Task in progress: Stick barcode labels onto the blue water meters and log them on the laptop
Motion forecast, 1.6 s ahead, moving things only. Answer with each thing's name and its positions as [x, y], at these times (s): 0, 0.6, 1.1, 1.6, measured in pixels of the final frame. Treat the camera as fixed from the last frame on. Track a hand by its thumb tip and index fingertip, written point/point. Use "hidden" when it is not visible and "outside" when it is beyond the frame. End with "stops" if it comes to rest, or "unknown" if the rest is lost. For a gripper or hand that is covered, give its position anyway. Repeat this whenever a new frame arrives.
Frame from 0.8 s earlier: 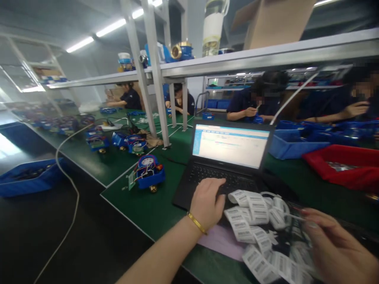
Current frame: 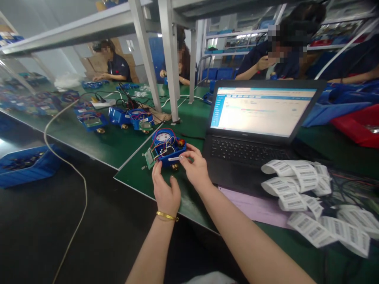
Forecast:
left hand: [171, 177]/[161, 162] [170, 178]/[170, 161] [170, 177]/[171, 160] [169, 177]/[166, 161]

